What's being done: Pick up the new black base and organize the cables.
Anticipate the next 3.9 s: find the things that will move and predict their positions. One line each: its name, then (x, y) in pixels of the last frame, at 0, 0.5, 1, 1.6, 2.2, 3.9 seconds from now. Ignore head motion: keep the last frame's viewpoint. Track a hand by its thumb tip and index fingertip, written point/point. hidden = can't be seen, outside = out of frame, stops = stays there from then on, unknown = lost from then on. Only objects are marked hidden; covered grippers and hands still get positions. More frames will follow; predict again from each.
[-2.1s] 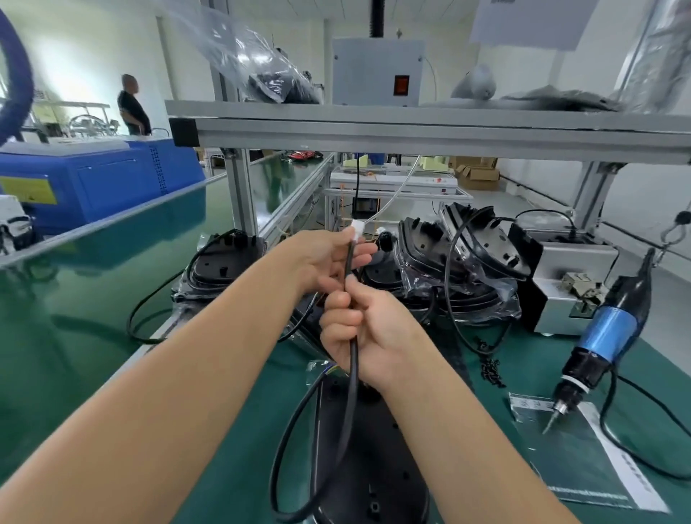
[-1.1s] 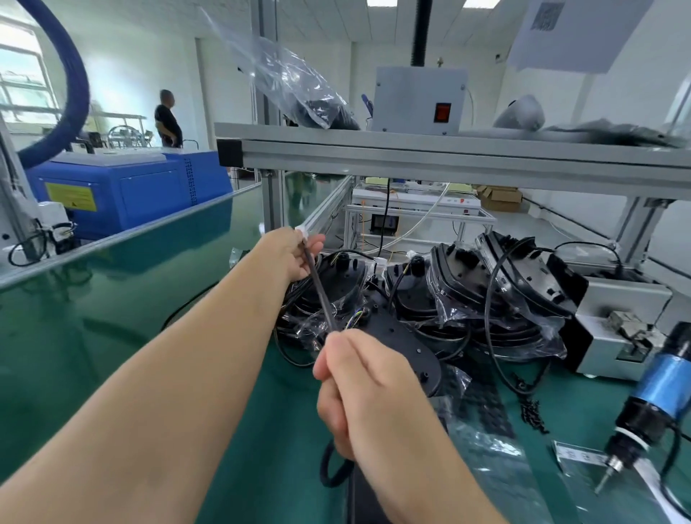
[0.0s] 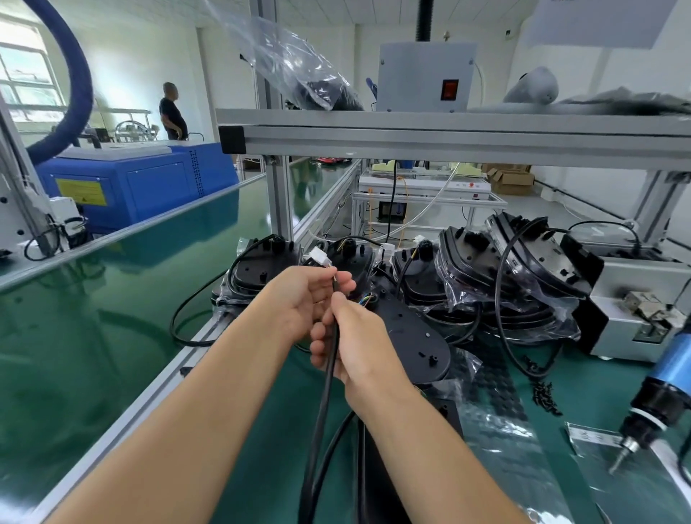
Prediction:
black cable with white connector: (320, 427) (316, 424) (295, 372) (290, 342) (287, 402) (322, 333)
left hand: (339, 275)/(350, 283) (320, 262)/(329, 265) (304, 322)/(329, 348) (296, 261)/(309, 264) (305, 264)/(316, 260) (272, 307)/(290, 310)
right hand: (331, 297)/(321, 318) (314, 322)/(307, 347) (274, 394)/(287, 407) (292, 367)/(316, 384) (340, 426)/(329, 405) (344, 338)/(344, 344)

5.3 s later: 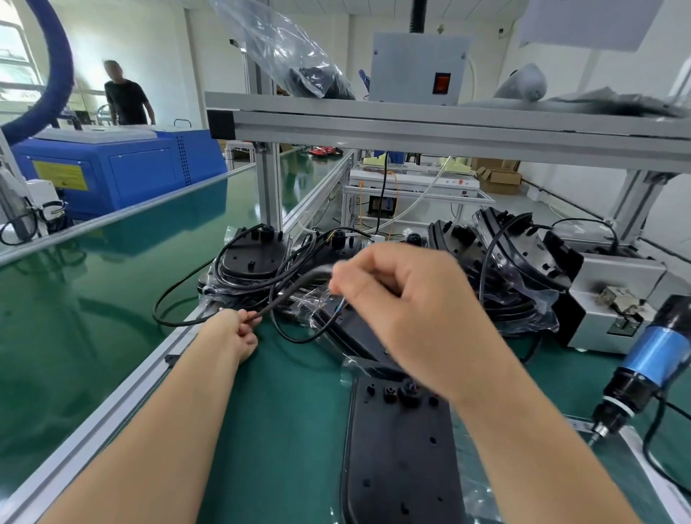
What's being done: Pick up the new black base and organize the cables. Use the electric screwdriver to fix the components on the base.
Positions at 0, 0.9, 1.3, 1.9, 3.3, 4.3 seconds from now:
black cable with white connector: (308, 278) (363, 234) (386, 207) (415, 231) (358, 274) (356, 287)
left hand: (245, 320)/(248, 316) (306, 335)/(311, 355) (318, 323)/(337, 328) (308, 346)/(304, 357) (391, 332)/(395, 339) (415, 359)/(402, 376)
right hand: (330, 259)/(332, 295) (427, 197)/(416, 224) (327, 284)/(326, 313) (385, 229)/(360, 241) (399, 383)/(406, 377) (406, 384)/(406, 383)

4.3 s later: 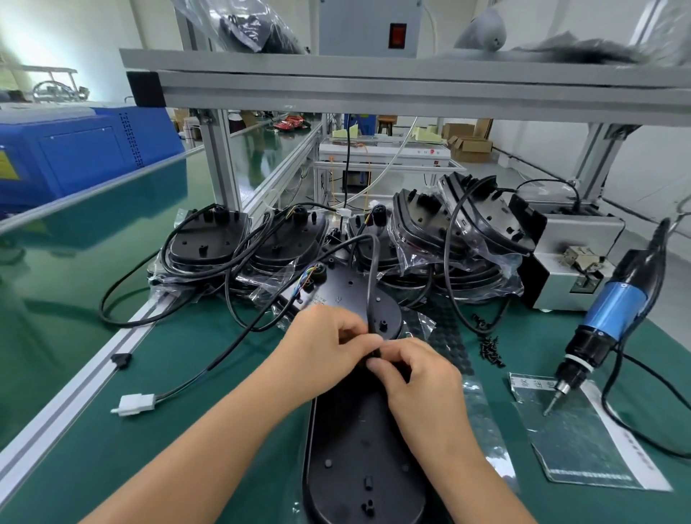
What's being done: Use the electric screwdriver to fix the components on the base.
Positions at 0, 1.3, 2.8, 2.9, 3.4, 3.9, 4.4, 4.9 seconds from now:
black plastic base: (358, 443) (358, 443) (358, 443) (358, 443) (382, 453) (381, 456) (381, 454) (394, 474)
black cable with white connector: (313, 265) (321, 259) (323, 192) (316, 183) (282, 228) (334, 324) (308, 290) (291, 291)
black plastic base: (351, 294) (351, 294) (333, 222) stops
left hand: (378, 336)/(365, 355) (402, 343)/(395, 348) (308, 195)/(298, 221) (305, 197)/(299, 225) (258, 303)/(272, 315) (390, 261)/(387, 271) (350, 313)/(359, 316) (377, 327)/(360, 316)
right hand: (372, 362)/(371, 361) (374, 370)/(377, 364) (368, 339)/(358, 330) (373, 337)/(363, 335) (414, 379)/(387, 374) (399, 381)/(376, 369) (405, 386)/(389, 379) (387, 401)/(369, 392)

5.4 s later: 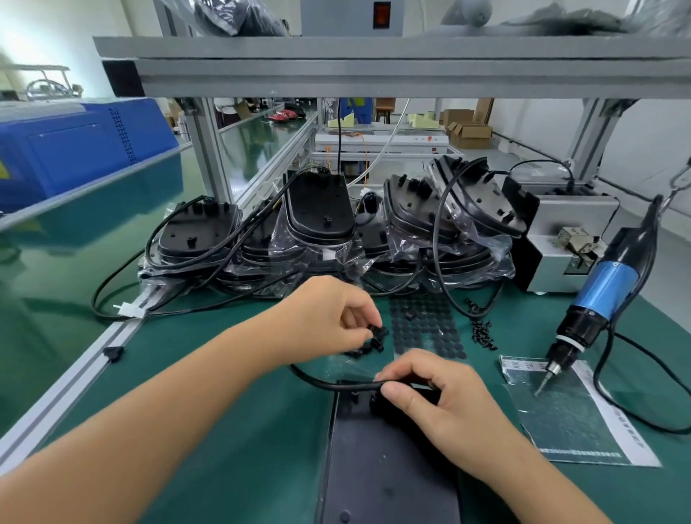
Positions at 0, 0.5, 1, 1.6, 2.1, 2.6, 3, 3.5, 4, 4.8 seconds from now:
black cable with white connector: (286, 279) (279, 280) (280, 280) (288, 279) (290, 277) (306, 267) stops
small black cable clamp: (373, 333) (353, 382) (362, 391) (363, 402) (366, 405) hidden hidden hidden hidden (363, 405)
blue and black electric screwdriver: (606, 290) (606, 290) (606, 290) (606, 290) (606, 290) (606, 290) (606, 290) (596, 284) (598, 280) (654, 278)
small black screw: hidden hidden hidden hidden hidden hidden hidden hidden (497, 353) (478, 354)
left hand: (368, 333)/(380, 329) (342, 381)/(359, 381) (353, 383)/(385, 377) (356, 400)/(369, 396) (364, 409)/(372, 390) (486, 325)/(489, 327) (482, 335)/(495, 334) (481, 333)/(490, 340) (490, 346)/(495, 343) (473, 357)/(477, 355)
right hand: (380, 386)/(378, 389) (370, 393)/(366, 396) (371, 394)/(369, 397) (372, 394)/(363, 391) (388, 371)/(374, 373) (590, 315)/(580, 309) (613, 323)/(603, 319) (583, 295)/(570, 318) (571, 272)/(558, 289) (612, 258)/(596, 271)

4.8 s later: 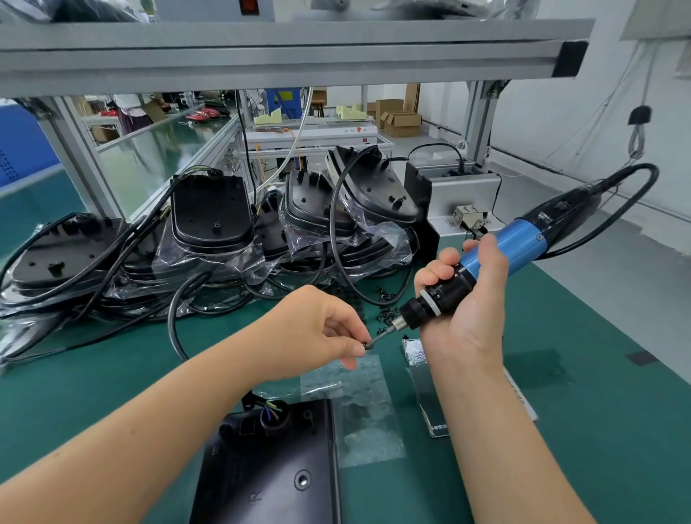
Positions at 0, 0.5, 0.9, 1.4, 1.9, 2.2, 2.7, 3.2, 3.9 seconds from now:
blue and black electric screwdriver: (510, 248) (510, 250) (486, 198) (367, 195) (323, 198) (298, 196) (300, 201) (300, 205) (322, 181)
small black screw: (367, 346) (368, 345) (345, 337) (312, 376) (301, 391) (296, 386) (298, 385) (289, 395) (256, 393)
left hand: (363, 349)/(367, 347) (361, 348)/(364, 351) (333, 341)/(345, 346) (305, 378)/(314, 385) (310, 396)/(321, 396) (303, 388)/(307, 400) (301, 386)/(310, 398) (301, 396)/(309, 390) (291, 414)/(282, 356)
right hand: (473, 235)/(463, 248) (477, 231)/(461, 246) (506, 192)/(445, 187) (373, 166)/(342, 171) (337, 164)/(336, 181) (300, 160)/(309, 188) (301, 183)/(405, 151) (267, 169)/(326, 126) (263, 112)/(261, 142)

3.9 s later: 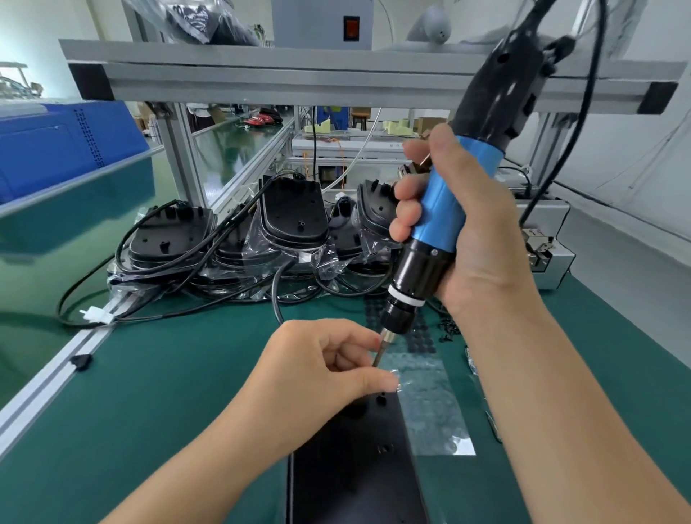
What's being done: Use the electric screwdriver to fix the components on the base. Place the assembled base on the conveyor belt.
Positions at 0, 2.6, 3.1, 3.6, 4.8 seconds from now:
black plastic base: (351, 459) (351, 459) (351, 459) (351, 459) (319, 464)
black cable with white connector: (284, 268) (284, 268) (284, 268) (284, 268) (234, 287)
blue and black electric screwdriver: (456, 194) hidden hidden (376, 277) (528, 257)
small black screw: (374, 367) (356, 409) (354, 410) (353, 412) hidden
left hand: (409, 388)/(392, 340) (355, 393)/(348, 410) (357, 395)/(341, 412) (357, 395)/(344, 411) (291, 373)/(288, 385)

